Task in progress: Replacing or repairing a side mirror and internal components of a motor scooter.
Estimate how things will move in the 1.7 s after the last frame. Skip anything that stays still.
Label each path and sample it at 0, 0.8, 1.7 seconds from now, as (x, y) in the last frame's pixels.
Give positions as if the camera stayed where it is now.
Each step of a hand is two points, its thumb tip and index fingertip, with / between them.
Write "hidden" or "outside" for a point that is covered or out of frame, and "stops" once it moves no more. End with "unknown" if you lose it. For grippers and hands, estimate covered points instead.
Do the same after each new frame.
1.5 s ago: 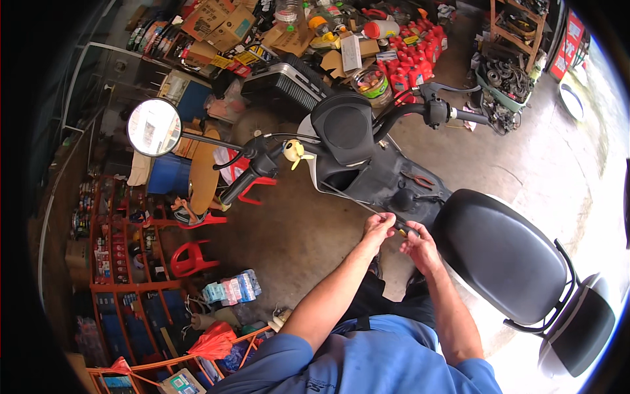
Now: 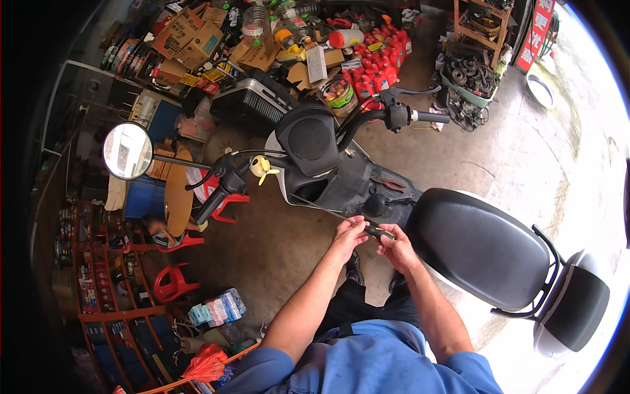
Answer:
left hand: (363, 222)/(362, 218) (360, 225)/(361, 217) (291, 196)/(297, 197)

